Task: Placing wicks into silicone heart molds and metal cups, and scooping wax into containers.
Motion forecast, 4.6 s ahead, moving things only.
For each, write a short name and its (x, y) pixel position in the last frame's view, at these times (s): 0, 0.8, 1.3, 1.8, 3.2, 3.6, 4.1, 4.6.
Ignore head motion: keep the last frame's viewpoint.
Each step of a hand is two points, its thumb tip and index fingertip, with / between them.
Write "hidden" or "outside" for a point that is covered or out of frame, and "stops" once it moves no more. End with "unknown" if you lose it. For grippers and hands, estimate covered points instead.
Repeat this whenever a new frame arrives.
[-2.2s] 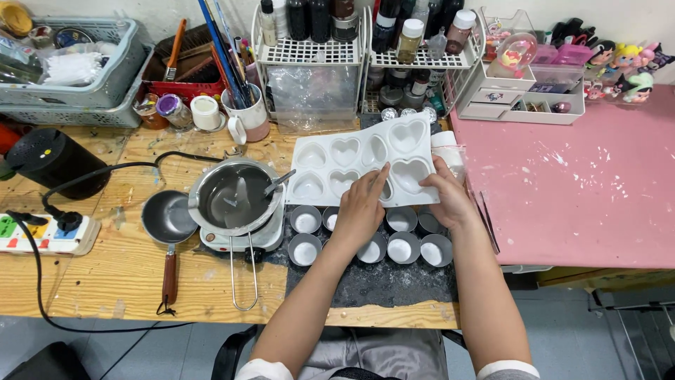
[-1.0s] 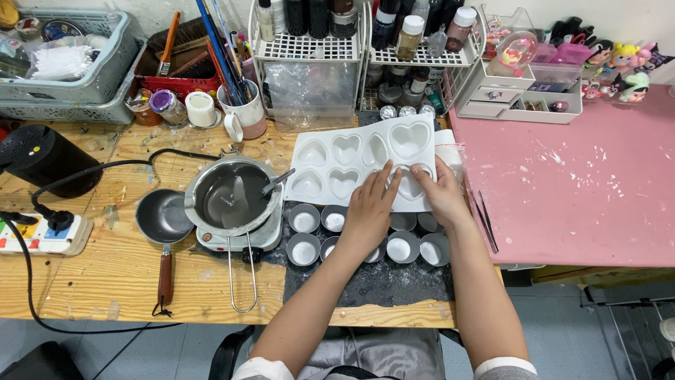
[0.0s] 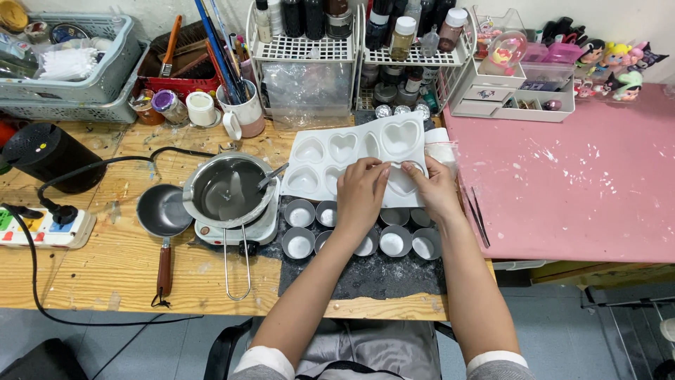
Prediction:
left hand: (389, 175)/(390, 164) (398, 170)/(391, 163) (395, 170)/(390, 167) (395, 169)/(390, 166) (265, 182)/(258, 166) (394, 178)/(399, 165) (414, 169)/(410, 164) (296, 155)/(293, 144)

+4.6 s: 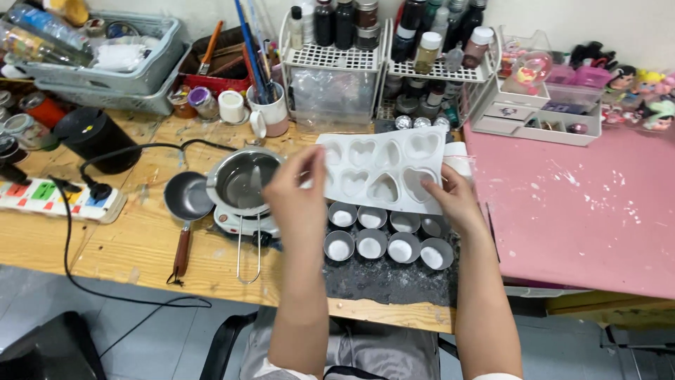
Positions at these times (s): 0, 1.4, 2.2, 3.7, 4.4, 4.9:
left hand: (321, 155)/(319, 145) (267, 174)/(259, 158) (357, 190)/(343, 167) (360, 192)/(348, 171) (365, 192)/(347, 169) (367, 193)/(349, 169)
right hand: (422, 182)/(425, 163) (428, 178)/(431, 164) (409, 177)/(414, 159) (354, 170)/(362, 169) (340, 164)/(339, 156) (335, 162)/(339, 162)

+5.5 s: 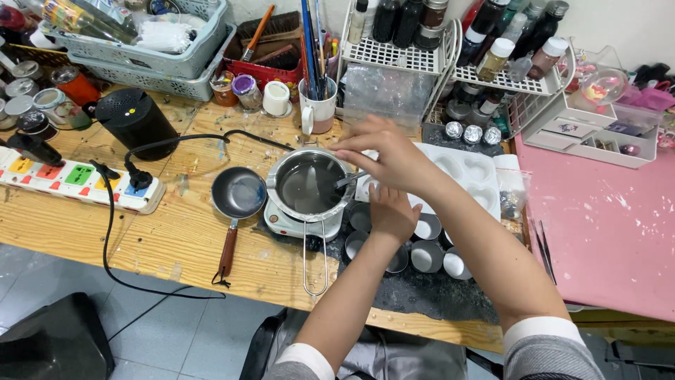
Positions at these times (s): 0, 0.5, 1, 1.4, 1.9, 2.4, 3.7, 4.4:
left hand: (421, 208)/(397, 178) (407, 205)/(403, 180) (405, 202)/(406, 186) (408, 203)/(409, 187) (426, 208)/(418, 203) (425, 209)/(427, 184) (438, 183)/(438, 180) (338, 176)/(334, 173)
right hand: (340, 162)/(332, 151) (461, 155)/(457, 154) (443, 202)/(446, 197) (440, 202)/(443, 199) (434, 183)/(439, 179) (436, 177)/(440, 180) (445, 189)/(445, 183) (449, 186)/(450, 180)

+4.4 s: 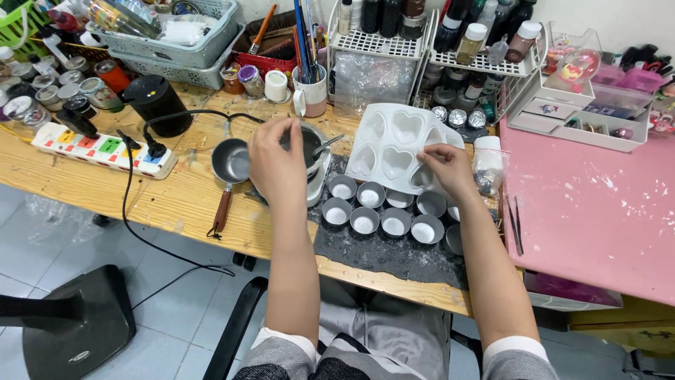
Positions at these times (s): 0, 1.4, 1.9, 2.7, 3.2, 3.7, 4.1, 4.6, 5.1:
left hand: (295, 124)/(293, 123) (373, 168)/(376, 156) (378, 176)/(370, 159) (373, 167)/(369, 154) (409, 181)/(411, 172) (417, 187)/(420, 170) (420, 177)/(415, 160) (423, 173)/(424, 155) (421, 165)/(419, 159)
right hand: (420, 157)/(422, 152) (470, 166)/(484, 152) (388, 170)/(393, 171) (384, 169)/(392, 172) (456, 167)/(476, 178) (450, 158)/(471, 150) (438, 167)/(460, 144) (436, 162)/(449, 147) (440, 162)/(446, 151)

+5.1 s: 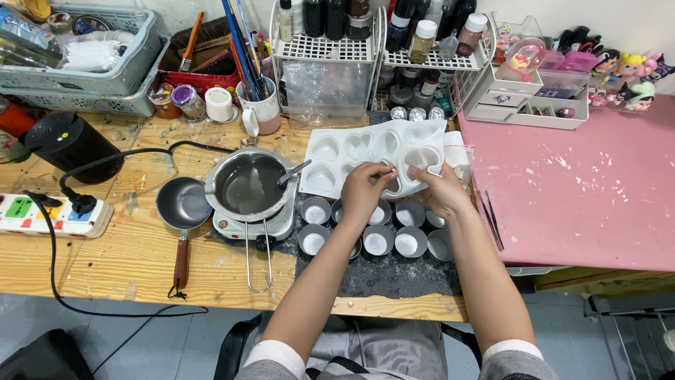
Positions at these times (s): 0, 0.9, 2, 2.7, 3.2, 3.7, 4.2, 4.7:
thin translucent gray wax heart: (390, 180) (390, 180) (390, 180) (394, 176) (391, 174) (389, 167) (402, 174) (405, 170)
left hand: (395, 176)/(391, 169) (358, 171)/(352, 164) (379, 186)/(382, 176) (399, 189)/(391, 159) (389, 182)/(388, 174) (379, 167)/(374, 162) (388, 172)/(388, 165) (387, 168)/(387, 162)
right hand: (412, 169)/(415, 155) (413, 168)/(417, 152) (405, 180)/(422, 149) (408, 176)/(423, 146) (408, 176)/(416, 154) (420, 173)/(457, 138) (411, 176)/(405, 175) (418, 172)/(413, 167)

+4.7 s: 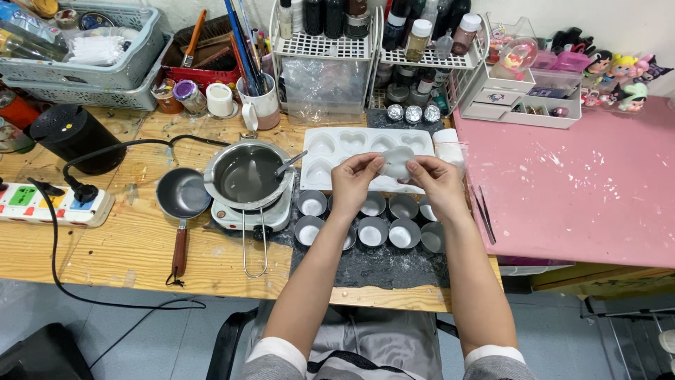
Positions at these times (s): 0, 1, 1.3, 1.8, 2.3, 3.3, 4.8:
thin translucent gray wax heart: (397, 163) (392, 170) (385, 168) (389, 166) (382, 159) (383, 181) (385, 182)
left hand: (380, 161)/(380, 155) (389, 173)/(385, 166) (380, 165)/(377, 158) (376, 166)/(376, 154) (362, 160)/(364, 144) (376, 170)/(382, 160) (377, 172)/(385, 165)
right hand: (410, 164)/(405, 160) (392, 177)/(390, 172) (396, 173)/(395, 170) (406, 166)/(405, 161) (403, 169)/(404, 162) (397, 175)/(398, 168) (405, 175)/(409, 169)

